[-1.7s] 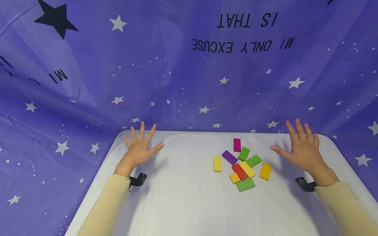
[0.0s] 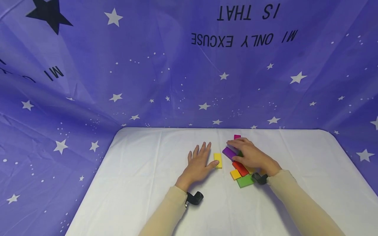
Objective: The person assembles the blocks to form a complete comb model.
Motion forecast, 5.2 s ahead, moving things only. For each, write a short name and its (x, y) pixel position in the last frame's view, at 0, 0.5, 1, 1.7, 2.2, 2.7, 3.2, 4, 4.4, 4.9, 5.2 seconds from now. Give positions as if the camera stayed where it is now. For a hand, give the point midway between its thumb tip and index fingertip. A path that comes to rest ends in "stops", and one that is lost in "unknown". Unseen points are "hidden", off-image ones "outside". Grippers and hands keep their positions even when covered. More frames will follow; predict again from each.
light yellow rectangular block: (218, 160) (218, 159) (218, 159) (212, 156) (207, 156) (196, 155) stops
purple rectangular block: (230, 153) (230, 153) (230, 153) (229, 153) (229, 153) (229, 153) (228, 152) (227, 152) (222, 147) (212, 141) (207, 140)
left hand: (213, 152) (219, 157) (220, 159) (213, 157) (208, 157) (197, 156) (196, 156) stops
right hand: (229, 151) (228, 153) (228, 154) (228, 154) (228, 154) (227, 154) (227, 153) (227, 153) (222, 148) (211, 142) (206, 141)

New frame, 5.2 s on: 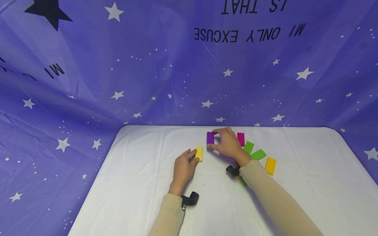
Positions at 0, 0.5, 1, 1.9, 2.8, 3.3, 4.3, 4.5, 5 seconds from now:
purple rectangular block: (210, 138) (203, 139) (201, 140) stops
right hand: (209, 139) (202, 140) (200, 139) (199, 140) (200, 140) (201, 138) (236, 130) (240, 132) (240, 138)

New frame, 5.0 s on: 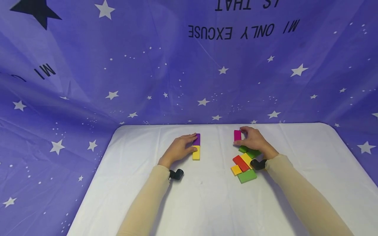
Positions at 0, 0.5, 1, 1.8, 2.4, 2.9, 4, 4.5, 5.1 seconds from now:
magenta rectangular block: (237, 136) (238, 137) (235, 135) (221, 143) (211, 151) (201, 160) (197, 167) stops
right hand: (237, 136) (237, 136) (235, 135) (220, 144) (209, 152) (200, 161) (195, 169) stops

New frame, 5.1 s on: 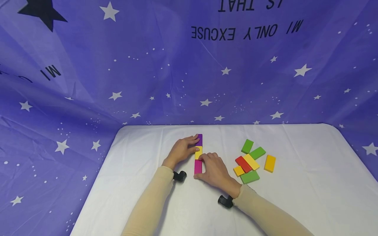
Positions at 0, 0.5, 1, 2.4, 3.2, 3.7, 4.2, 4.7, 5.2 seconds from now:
small orange square block: (239, 170) (239, 170) (239, 170) (239, 170) (237, 171) (233, 171) (227, 170) (217, 173) (210, 179)
right hand: (196, 169) (196, 169) (196, 169) (235, 164) (236, 174) (231, 173) (225, 173) (215, 175) (207, 180)

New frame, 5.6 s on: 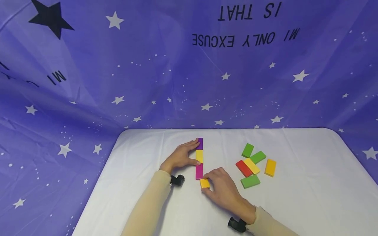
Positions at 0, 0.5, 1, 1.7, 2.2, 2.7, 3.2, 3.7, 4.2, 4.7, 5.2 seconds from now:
right hand: (202, 186) (198, 186) (199, 186) (198, 186) (199, 186) (199, 186) (213, 174) (234, 162) (243, 165) (240, 166) (237, 166)

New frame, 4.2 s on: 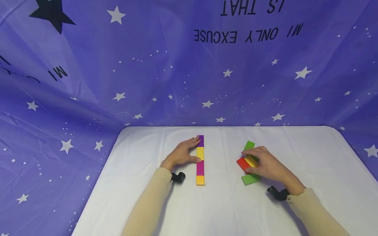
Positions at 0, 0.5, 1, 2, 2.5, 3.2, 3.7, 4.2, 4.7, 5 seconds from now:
red rectangular block: (245, 165) (242, 163) (240, 162) (237, 162) (233, 164) (220, 173) (211, 182) (206, 188) (203, 191) (203, 193)
right hand: (244, 163) (241, 164) (238, 163) (235, 162) (231, 164) (218, 174) (209, 183) (203, 190) (201, 194) (200, 196)

